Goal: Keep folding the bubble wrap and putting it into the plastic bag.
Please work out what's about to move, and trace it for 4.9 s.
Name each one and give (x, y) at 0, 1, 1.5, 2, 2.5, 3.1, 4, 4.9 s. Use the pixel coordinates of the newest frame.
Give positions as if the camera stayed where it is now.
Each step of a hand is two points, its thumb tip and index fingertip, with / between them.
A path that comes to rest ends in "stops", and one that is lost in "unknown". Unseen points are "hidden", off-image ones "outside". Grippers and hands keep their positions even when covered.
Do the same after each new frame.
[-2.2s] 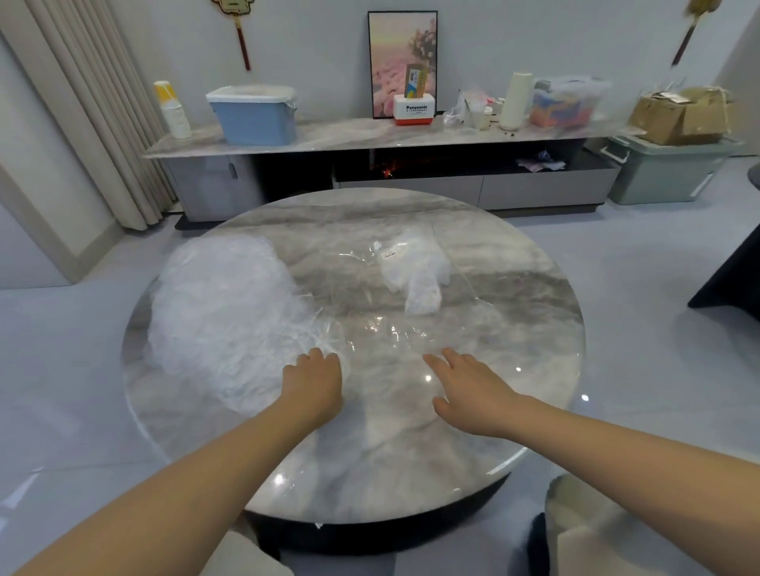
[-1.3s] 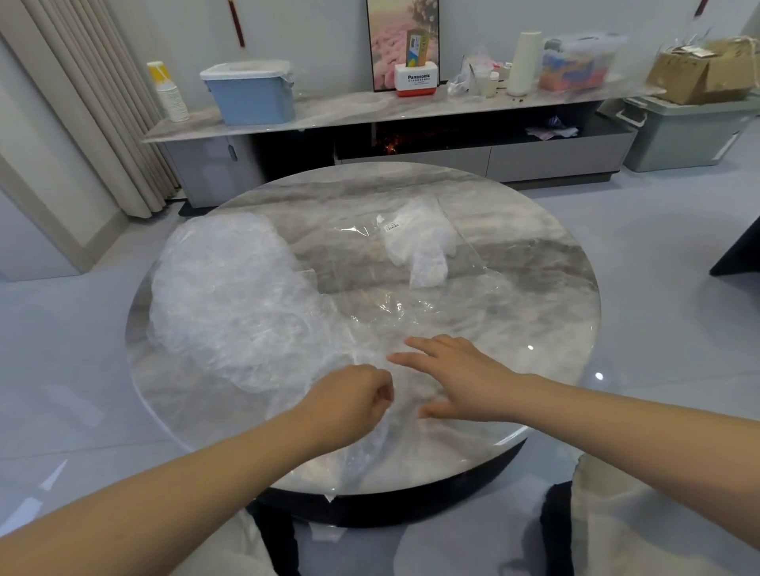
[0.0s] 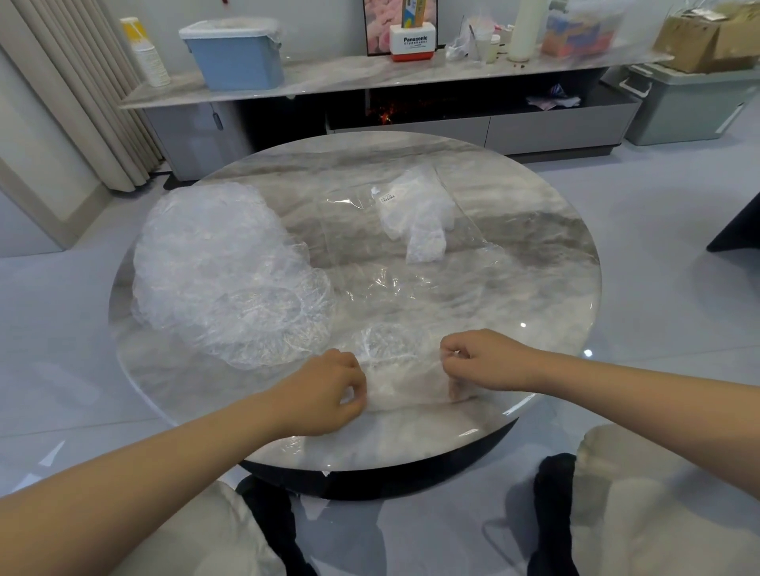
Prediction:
clear bubble wrap piece: (401, 371) (416, 368) (408, 385) (403, 390) (401, 383) (407, 383) (411, 394) (410, 383)
left hand: (367, 393)/(366, 394) (375, 347)/(359, 334) (416, 433)/(429, 364) (407, 433)/(420, 423) (392, 353)/(388, 389) (386, 355)/(379, 329) (415, 424)/(418, 356) (392, 375)/(388, 364)
right hand: (445, 362)/(455, 371) (480, 377)/(469, 358) (447, 398)/(455, 384) (446, 382)/(401, 384) (421, 413)/(437, 394) (430, 378)/(437, 377) (420, 409)/(411, 379) (411, 376)/(428, 359)

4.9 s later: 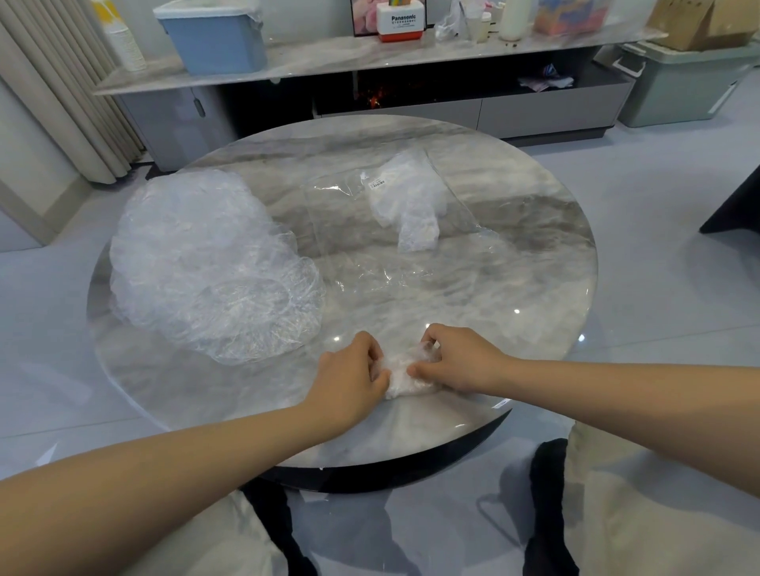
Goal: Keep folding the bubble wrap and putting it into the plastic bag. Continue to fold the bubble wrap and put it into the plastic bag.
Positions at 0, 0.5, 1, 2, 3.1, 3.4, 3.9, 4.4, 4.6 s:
clear bubble wrap piece: (404, 374) (411, 375) (412, 378) (412, 303) (413, 257) (422, 227) (411, 205) (417, 225) (417, 225)
left hand: (384, 367)/(381, 356) (403, 410)/(397, 361) (410, 423)/(409, 352) (406, 294)/(402, 292) (376, 238)/(376, 228) (384, 242)/(384, 230) (379, 259)/(375, 267) (380, 257)/(367, 227) (375, 265)/(363, 235)
right hand: (404, 368)/(422, 349) (414, 377)/(404, 339) (420, 383)/(409, 338) (403, 309)/(406, 294) (412, 249)/(419, 234) (426, 227)/(419, 217) (392, 211)/(406, 189) (401, 253)/(410, 215) (414, 270)/(417, 230)

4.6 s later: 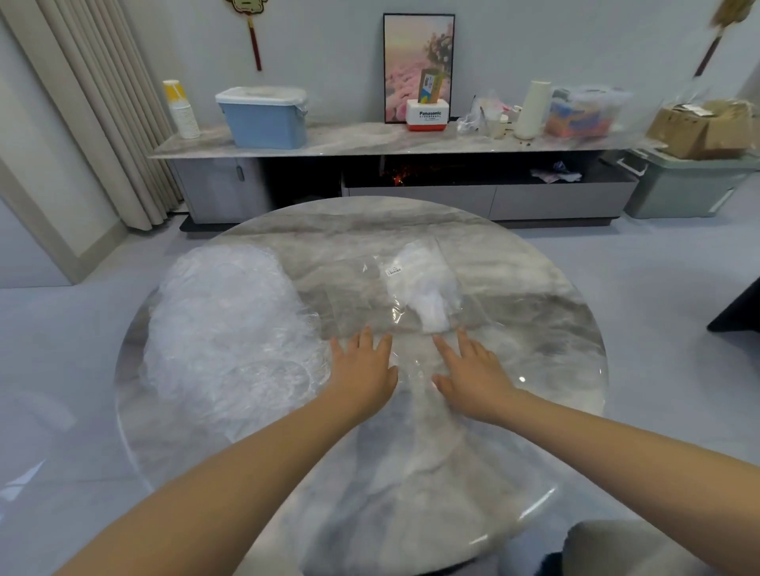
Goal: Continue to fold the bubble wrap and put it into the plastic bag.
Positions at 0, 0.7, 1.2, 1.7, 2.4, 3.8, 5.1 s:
clear bubble wrap piece: hidden (281, 391) (290, 392) (335, 534) (379, 513) (413, 465) (421, 470)
left hand: (395, 361)/(385, 329) (298, 431)/(287, 407) (305, 420)/(296, 417) (405, 495)/(405, 490) (415, 507)/(405, 499) (418, 508)/(426, 449) (413, 432)/(397, 465)
right hand: (431, 369)/(436, 328) (437, 463)/(417, 414) (436, 467)/(416, 422) (428, 492)/(393, 428) (448, 502)/(459, 503) (471, 494)/(459, 494) (429, 468)/(460, 484)

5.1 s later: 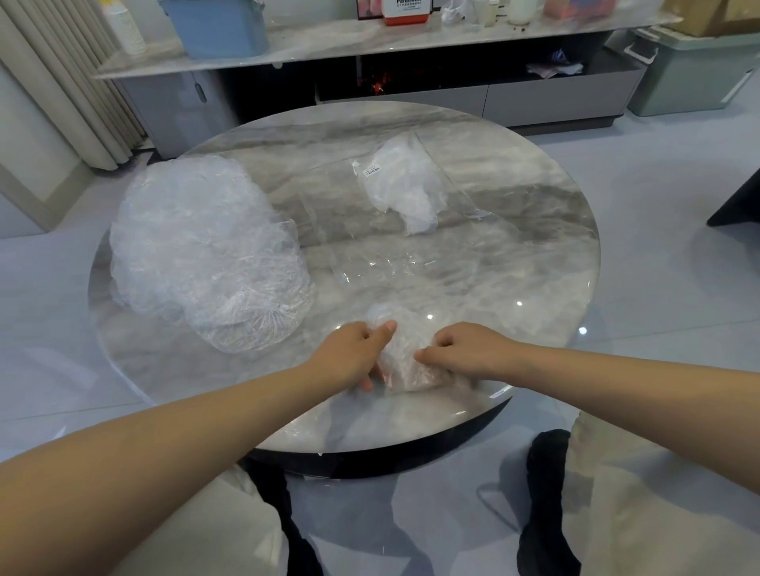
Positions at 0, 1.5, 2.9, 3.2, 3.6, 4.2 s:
clear bubble wrap piece: (405, 350) (416, 361) (421, 290) (426, 251) (410, 256) (411, 269)
left hand: (395, 316)/(382, 351) (431, 364)/(408, 368) (410, 268)/(401, 272) (375, 245)/(373, 242) (382, 259)/(359, 227) (390, 271)/(367, 231)
right hand: (414, 350)/(444, 359) (427, 343)/(432, 355) (412, 292)/(418, 293) (431, 251)/(436, 254) (419, 258)/(420, 255) (425, 269)/(407, 248)

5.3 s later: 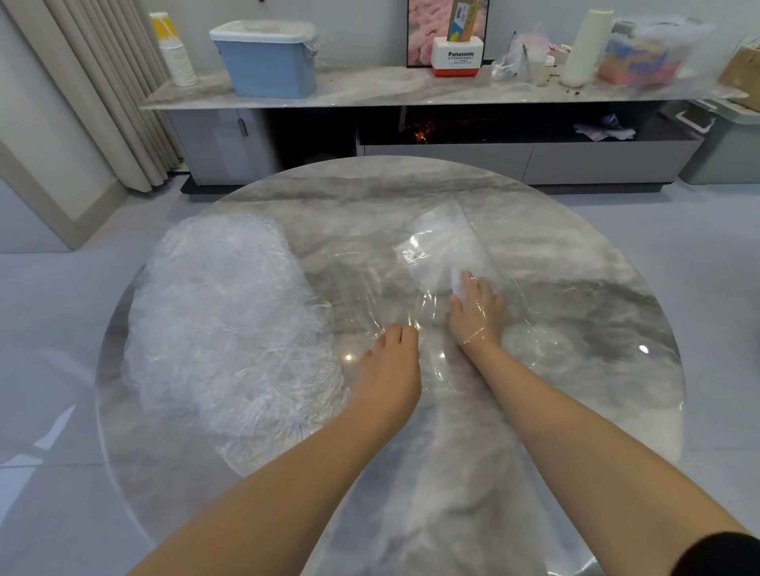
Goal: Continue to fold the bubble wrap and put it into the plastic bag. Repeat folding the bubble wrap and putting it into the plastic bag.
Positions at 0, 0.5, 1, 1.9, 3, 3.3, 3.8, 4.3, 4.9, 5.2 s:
clear bubble wrap piece: (470, 289) (479, 298) (480, 305) stops
clear bubble wrap piece: hidden hidden hidden (277, 400) (423, 515) (442, 501) (433, 492) (441, 515) (440, 514) (440, 508)
left hand: (407, 347)/(408, 338) (418, 342)/(406, 332) (395, 393)/(383, 363) (307, 427)/(290, 400) outside/(427, 536) (390, 477)/(387, 501) (367, 466)/(370, 452) outside/(448, 515) (441, 575)/(447, 542) outside/(460, 522)
right hand: (455, 294)/(466, 273) (457, 332)/(478, 289) (484, 418)/(477, 355) (451, 486)/(422, 423) (484, 530)/(481, 541) (489, 492)/(503, 521) (481, 496)/(488, 466) (496, 545)/(510, 568) (499, 540)/(468, 508) (491, 545)/(449, 515)

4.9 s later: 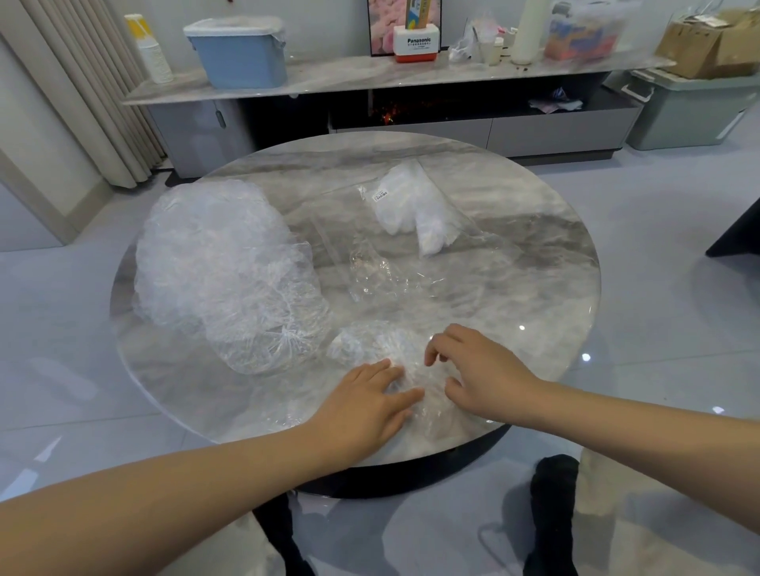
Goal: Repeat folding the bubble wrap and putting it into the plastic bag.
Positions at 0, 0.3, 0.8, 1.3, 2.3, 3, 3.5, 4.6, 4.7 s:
clear bubble wrap piece: (401, 371) (402, 369) (397, 366) (402, 366) (416, 380) (413, 374) (410, 373) (430, 267) (436, 275)
left hand: (404, 412)/(411, 400) (405, 410)/(420, 382) (417, 431)/(418, 369) (397, 359)/(386, 394) (409, 406)/(411, 351) (412, 385)/(406, 381) (399, 366)/(389, 351) (377, 283)/(366, 271) (386, 291)/(368, 269)
right hand: (444, 377)/(421, 360) (442, 390)/(410, 376) (425, 384)/(424, 386) (408, 396)/(435, 390) (419, 360)/(440, 369) (428, 365)/(423, 362) (422, 364)/(421, 350) (439, 267)/(440, 266) (445, 275)/(448, 274)

